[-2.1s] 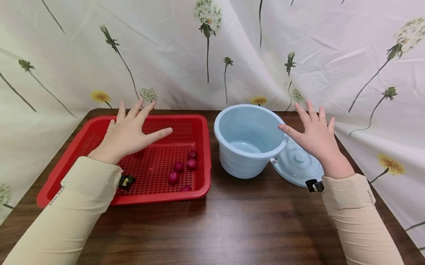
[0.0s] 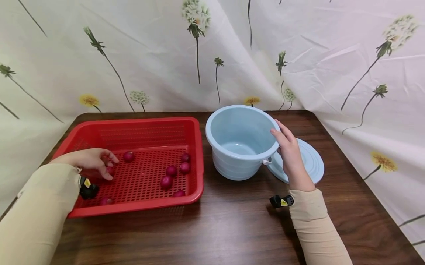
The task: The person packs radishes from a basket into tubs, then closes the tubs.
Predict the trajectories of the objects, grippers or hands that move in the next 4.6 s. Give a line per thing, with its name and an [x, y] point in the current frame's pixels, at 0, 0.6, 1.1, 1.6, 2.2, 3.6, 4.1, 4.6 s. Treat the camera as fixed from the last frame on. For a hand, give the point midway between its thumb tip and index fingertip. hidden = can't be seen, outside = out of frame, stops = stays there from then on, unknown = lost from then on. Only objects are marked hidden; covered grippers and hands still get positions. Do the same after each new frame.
red radish: [110, 170] [118, 170] [124, 172] [130, 169] [141, 157] [186, 135] [200, 130] [213, 128]
left hand: [107, 170] [107, 171] [120, 169] [123, 169] [135, 159] [177, 138] [192, 133] [205, 130]

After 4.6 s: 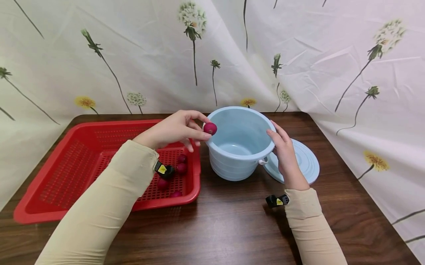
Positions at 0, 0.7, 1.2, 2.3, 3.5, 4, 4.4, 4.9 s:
red radish: [210, 129] [217, 126] [219, 129] hidden hidden hidden hidden hidden
left hand: [202, 131] [209, 129] [210, 130] [196, 127] [149, 125] [129, 130] [120, 139] [116, 153]

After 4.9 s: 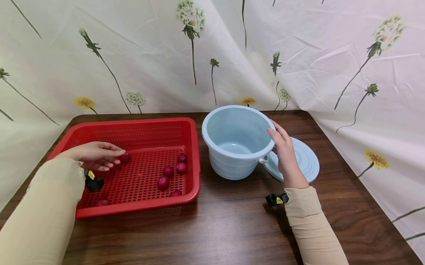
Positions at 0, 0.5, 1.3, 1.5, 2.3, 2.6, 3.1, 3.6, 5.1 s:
red radish: [124, 158] [128, 152] [138, 151] [138, 151] [140, 164] [152, 173] [165, 162] [180, 146] [237, 121]
left hand: [116, 153] [117, 155] [133, 150] [133, 151] [137, 164] [146, 171] [158, 162] [173, 148] [230, 121]

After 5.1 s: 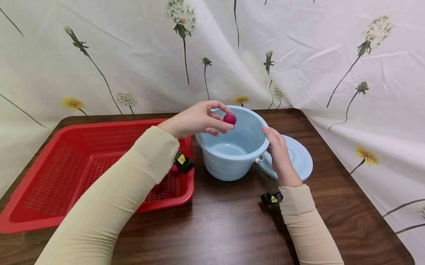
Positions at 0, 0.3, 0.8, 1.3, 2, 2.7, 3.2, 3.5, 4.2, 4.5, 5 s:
red radish: [230, 120] [233, 123] [235, 124] [235, 125] [237, 126] [239, 154] stops
left hand: [222, 120] [226, 123] [227, 123] [228, 124] [229, 127] [229, 124] [217, 113] [202, 116] [161, 156] [152, 169] [149, 180]

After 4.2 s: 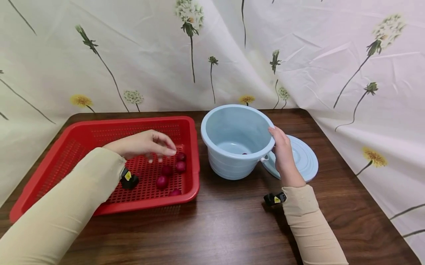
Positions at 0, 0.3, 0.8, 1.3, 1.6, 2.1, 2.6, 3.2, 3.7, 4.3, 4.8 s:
red radish: [162, 182] [162, 182] [162, 181] [166, 182] [167, 182] [169, 179] [176, 164] [182, 150] [192, 136] [214, 126] [227, 122]
left hand: [167, 153] [158, 167] [155, 177] [156, 185] [159, 187] [163, 181] [170, 164] [175, 152] [185, 137] [205, 126] [218, 121]

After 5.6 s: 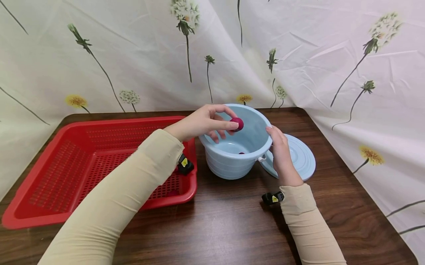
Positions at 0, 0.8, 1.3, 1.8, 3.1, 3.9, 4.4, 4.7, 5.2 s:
red radish: [236, 124] [240, 133] [240, 139] [240, 135] [225, 145] stops
left hand: [228, 123] [232, 134] [232, 139] [232, 136] [220, 118] [177, 133] [167, 143] [164, 150] [164, 156]

